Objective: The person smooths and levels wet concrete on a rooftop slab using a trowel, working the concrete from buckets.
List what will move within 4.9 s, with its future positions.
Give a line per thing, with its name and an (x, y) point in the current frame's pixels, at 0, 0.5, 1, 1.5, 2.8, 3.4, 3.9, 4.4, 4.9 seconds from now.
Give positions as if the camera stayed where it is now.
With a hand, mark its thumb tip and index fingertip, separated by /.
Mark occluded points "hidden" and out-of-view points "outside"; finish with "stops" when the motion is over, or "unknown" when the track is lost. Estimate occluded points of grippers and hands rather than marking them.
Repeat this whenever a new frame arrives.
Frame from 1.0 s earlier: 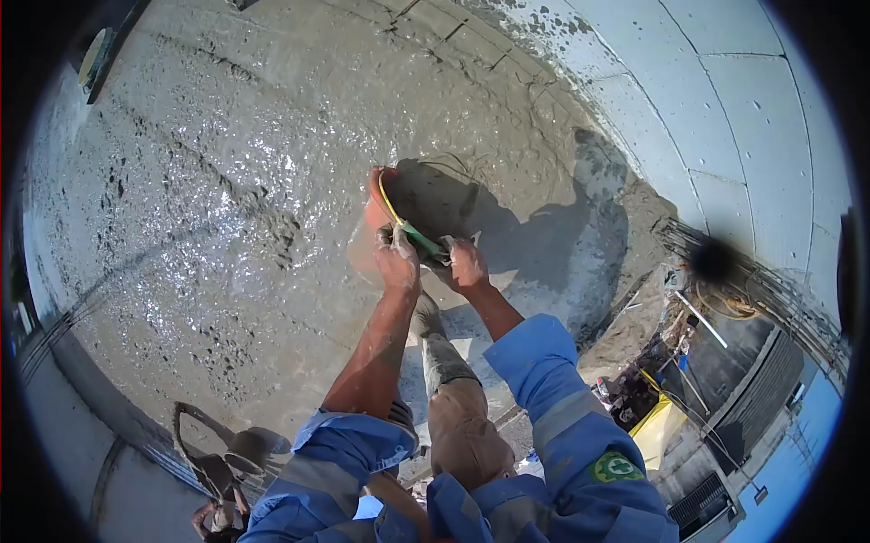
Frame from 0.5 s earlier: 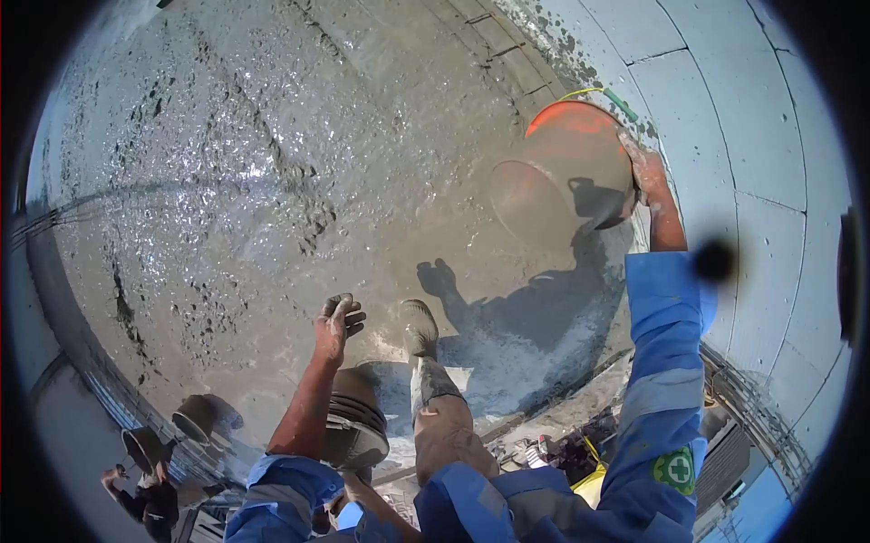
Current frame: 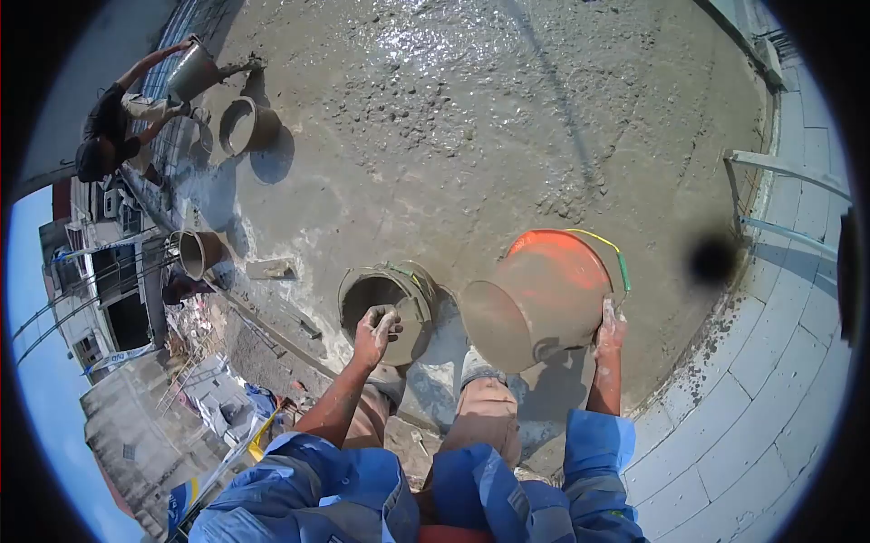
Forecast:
orange bucket with yellow-green handle: (540, 299) (356, 318) (394, 320) (383, 324) (355, 478) hidden hidden hidden hidden
stack of cement-coated buckets: (386, 310) (389, 316) (404, 287) (412, 286) (387, 479) hidden hidden hidden hidden
cement-coated bucket with wire handle: (247, 126) (247, 126) (247, 126) (247, 126) (247, 126) (247, 126) (247, 126) (247, 126) (227, 126)
left hand: (392, 313)/(394, 312) (338, 363)/(343, 352) (356, 324)/(373, 319) (377, 334)/(365, 325) (370, 493)/(382, 490) (389, 450)/(396, 458) (288, 341)/(291, 341) (252, 178)/(250, 189) (218, 119)/(219, 128)
right hand: (606, 300)/(602, 305) (362, 379)/(356, 361) (408, 355)/(417, 325) (415, 289)/(437, 285) (340, 400)/(346, 388) (325, 399)/(335, 388) (279, 220)/(293, 214) (337, 238)/(349, 240) (295, 246)/(302, 247)

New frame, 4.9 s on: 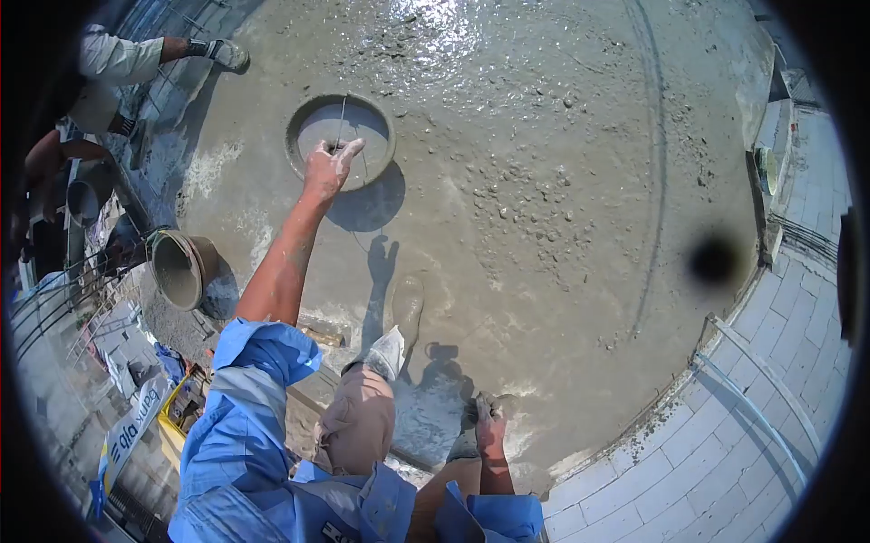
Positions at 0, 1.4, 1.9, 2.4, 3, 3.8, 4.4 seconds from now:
cement-coated bucket with wire handle: (340, 141) (541, 423) (550, 417) (575, 451) (515, 404) (377, 266) (341, 307)
stack of muddy brownish buckets: (183, 267) (183, 267) (183, 267) (183, 267) (183, 267) (183, 267) (245, 304)
left hand: (358, 141)/(339, 149) (549, 415)/(539, 404) (595, 433)/(581, 432) (550, 424)/(541, 414) (497, 415)/(487, 408) (189, 304)/(205, 303) (250, 341)/(253, 354)
right hand: (480, 401)/(478, 397) (565, 451)/(559, 446) (553, 429)/(556, 427) (593, 465)/(596, 459) (545, 408)/(542, 399) (373, 320)/(368, 310) (338, 376)/(327, 357)

